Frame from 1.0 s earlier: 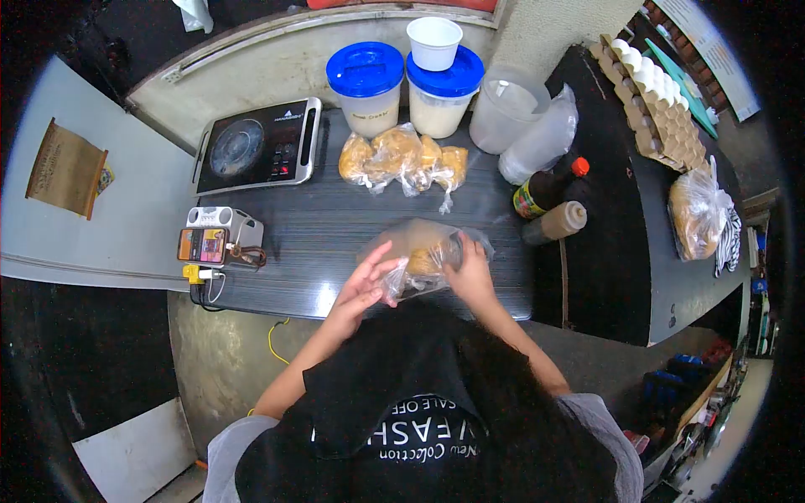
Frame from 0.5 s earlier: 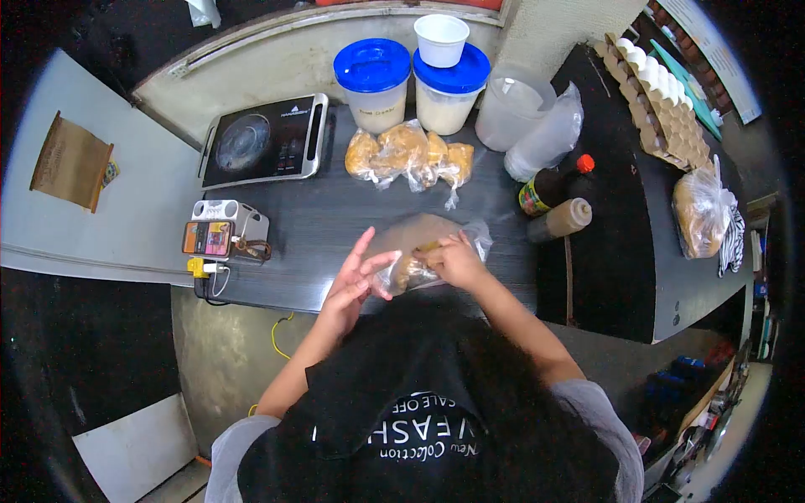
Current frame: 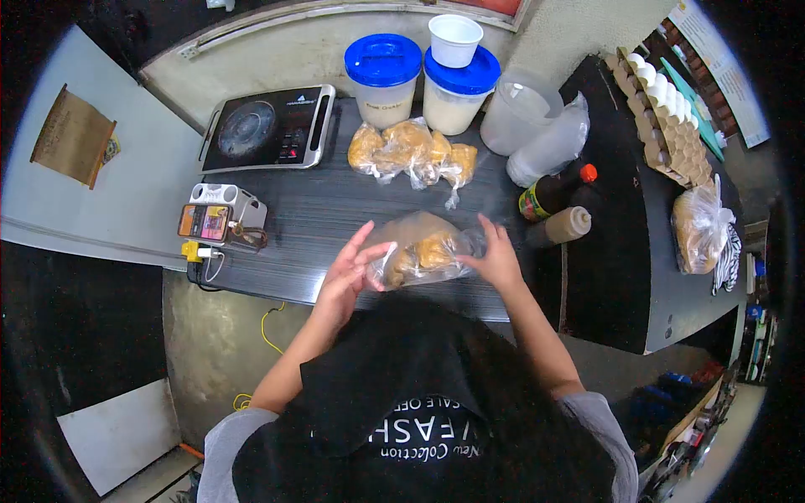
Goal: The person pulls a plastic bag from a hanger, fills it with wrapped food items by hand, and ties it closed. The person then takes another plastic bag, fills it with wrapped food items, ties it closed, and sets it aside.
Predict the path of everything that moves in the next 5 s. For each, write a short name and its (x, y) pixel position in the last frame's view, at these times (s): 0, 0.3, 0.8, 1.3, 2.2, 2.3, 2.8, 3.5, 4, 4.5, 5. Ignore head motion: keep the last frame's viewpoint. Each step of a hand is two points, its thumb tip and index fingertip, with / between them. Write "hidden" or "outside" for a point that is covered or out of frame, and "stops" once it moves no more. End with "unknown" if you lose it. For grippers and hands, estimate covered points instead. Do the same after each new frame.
clear plastic bag of wrapped food: (421, 251) (425, 254) (417, 272) (423, 269) (420, 271) (425, 272) (429, 272) (429, 269) (430, 269) (421, 272) (440, 272)
left hand: (363, 268)/(367, 226) (352, 260)/(347, 215) (451, 292)/(456, 272) (447, 274)/(450, 269) (455, 261)/(472, 223) (441, 257)/(453, 224) (425, 268)/(422, 264) (426, 265)/(423, 264) (423, 275)/(418, 270) (379, 293)/(376, 291) (451, 271)/(454, 256)
right hand: (472, 244)/(480, 226) (503, 268)/(501, 261) (452, 283)/(451, 273) (445, 276)/(438, 263) (425, 269)/(417, 250) (429, 267)/(418, 263) (438, 254)/(426, 257) (442, 268)/(440, 249) (440, 263)/(434, 247) (461, 266)/(460, 258) (432, 269)/(428, 264)

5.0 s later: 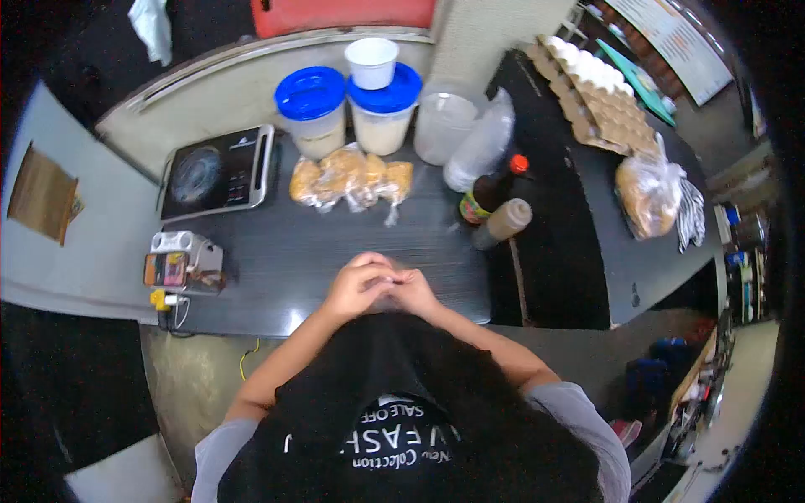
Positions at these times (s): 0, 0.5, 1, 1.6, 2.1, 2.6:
left hand: (390, 284)/(390, 270) (378, 279)/(374, 274) (365, 279)/(365, 277) (375, 277)/(369, 276) (370, 286)/(366, 282) (335, 316)/(334, 310)
right hand: (379, 286)/(375, 282) (382, 278)/(377, 281) (381, 283)/(371, 279) (379, 277)/(376, 261) (385, 278)/(381, 271) (399, 294)/(403, 286)

